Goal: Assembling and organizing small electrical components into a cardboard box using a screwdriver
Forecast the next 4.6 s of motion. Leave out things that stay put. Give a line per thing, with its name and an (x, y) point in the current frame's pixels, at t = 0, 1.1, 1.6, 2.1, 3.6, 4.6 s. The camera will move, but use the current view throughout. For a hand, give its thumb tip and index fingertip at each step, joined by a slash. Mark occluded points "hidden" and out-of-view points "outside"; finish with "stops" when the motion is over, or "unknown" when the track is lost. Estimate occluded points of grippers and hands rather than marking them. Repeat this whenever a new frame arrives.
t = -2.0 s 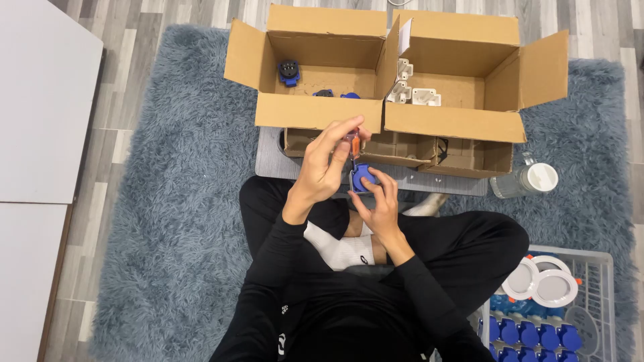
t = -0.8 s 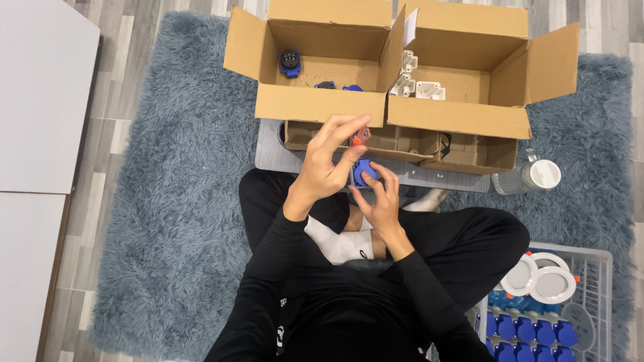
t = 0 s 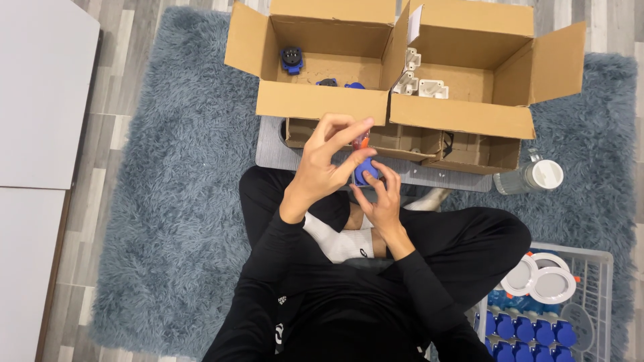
orange-handled screwdriver: (361, 143) (286, 128) (295, 126) (283, 157) (315, 173) hidden
left hand: (371, 152)/(372, 120) (286, 131)/(256, 116) (294, 127)/(271, 113) (272, 157)/(208, 145) (311, 176)/(253, 151) (374, 195)/(376, 164)
right hand: (352, 184)/(363, 172) (354, 183)/(365, 171) (354, 184)/(366, 172) (381, 175)/(378, 159) (386, 184)/(388, 178) (359, 187)/(369, 175)

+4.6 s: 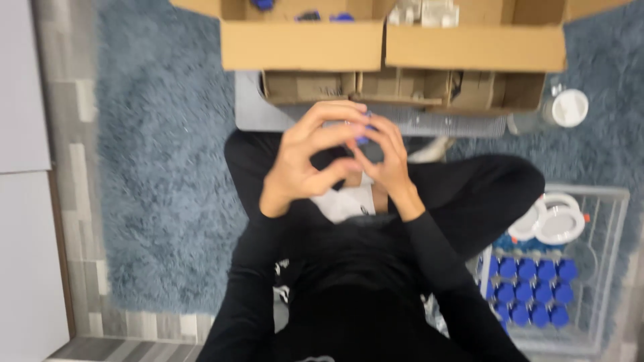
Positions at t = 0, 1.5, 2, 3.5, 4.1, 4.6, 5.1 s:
left hand: (365, 167)/(366, 129) (355, 144)/(374, 113) (370, 159)/(375, 124) (357, 147)/(372, 116) (357, 149)/(363, 113) (360, 145)/(358, 112) (363, 155)/(359, 117)

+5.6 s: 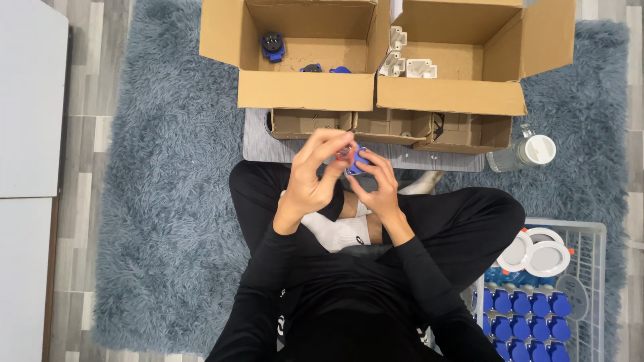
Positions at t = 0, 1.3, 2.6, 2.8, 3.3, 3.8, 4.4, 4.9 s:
orange-handled screwdriver: (344, 156) (342, 156) (332, 256) (330, 248) hidden hidden (338, 248) (338, 248)
blue socket with white base: (356, 160) (359, 158) (362, 183) (358, 205) (340, 230) (351, 222) (347, 217) (355, 223)
left hand: (348, 162)/(356, 134) (355, 169)/(351, 131) (333, 262)/(334, 248) (321, 210)/(334, 208) (334, 223)/(341, 206) (349, 242)/(348, 208) (349, 228)/(348, 204) (345, 220)/(354, 207)
right hand: (348, 173)/(356, 162) (348, 173)/(356, 162) (355, 193)/(373, 165) (351, 221)/(364, 189) (335, 255)/(342, 214) (353, 234)/(359, 207) (355, 229)/(360, 201) (353, 238)/(361, 208)

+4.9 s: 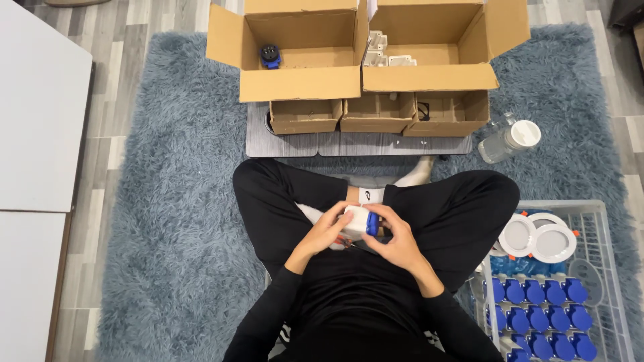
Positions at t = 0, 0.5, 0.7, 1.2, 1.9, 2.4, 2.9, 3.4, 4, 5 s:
blue socket with white base: (361, 222) (365, 221) (362, 220) (364, 221) (364, 221) (364, 221) (361, 220) (365, 216) (477, 244) hidden
left hand: (352, 217)/(360, 208) (366, 236)/(362, 205) (361, 227)/(360, 201) (363, 231)/(362, 207) (353, 215)/(359, 205) (360, 229)/(359, 206) (355, 217)/(358, 203) (360, 223)/(356, 197) (368, 230)/(371, 207) (350, 179)/(361, 164)
right hand: (361, 238)/(365, 207) (375, 216)/(366, 204) (364, 230)/(368, 203) (376, 217)/(369, 203) (362, 237)/(366, 209) (363, 235)/(369, 200) (360, 238)/(366, 205) (369, 226)/(375, 199) (469, 253)/(486, 233) (555, 289)/(560, 277)

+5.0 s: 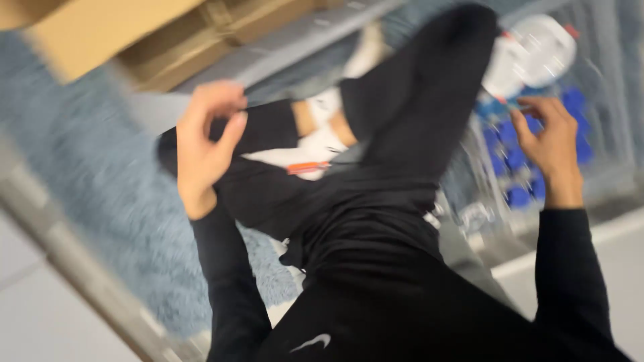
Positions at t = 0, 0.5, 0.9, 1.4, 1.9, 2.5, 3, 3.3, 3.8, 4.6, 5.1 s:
blue socket with black core: hidden hidden (107, 11) outside (270, 120) (279, 119) (268, 100) stops
thin black gasket: hidden hidden hidden hidden hidden hidden hidden (331, 22) (280, 106) (279, 139) (173, 260)
left hand: (241, 121)/(239, 96) (100, 2)/outside (104, 26)/outside outside (275, 150)/(257, 110) (288, 141)/(275, 107) (277, 118)/(264, 89) (275, 115)/(262, 83) (273, 124)/(264, 109) (267, 146)/(269, 145) (172, 204)/(163, 203)
right hand: (517, 116)/(521, 101) (399, 80)/(402, 72) (387, 77)/(390, 71) (336, 3)/(341, 5) (324, 17)/outside (352, 5)/outside outside (331, 35)/(339, 23) (291, 111)/(291, 99) (292, 135)/(289, 130) (459, 59)/(474, 66)

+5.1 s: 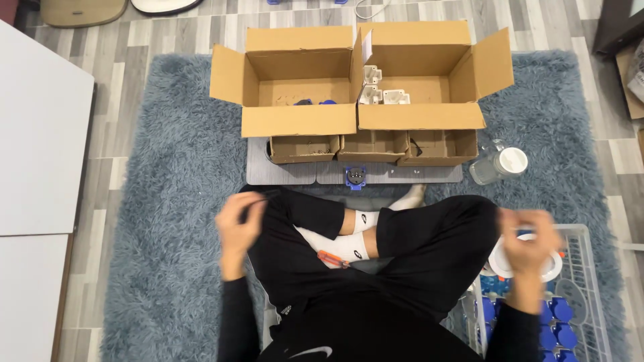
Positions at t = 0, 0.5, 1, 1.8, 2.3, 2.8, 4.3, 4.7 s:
thin black gasket: (228, 247) (98, 295) (205, 241) (360, 163) (360, 165) (361, 168) (352, 168) (346, 173)
left hand: (262, 205)/(259, 200) (101, 296)/(97, 295) (327, 178)/(328, 179) (352, 167)/(355, 167) (352, 170)/(354, 171) (354, 173)/(355, 174) (360, 185)/(348, 157) (350, 190)/(337, 158)

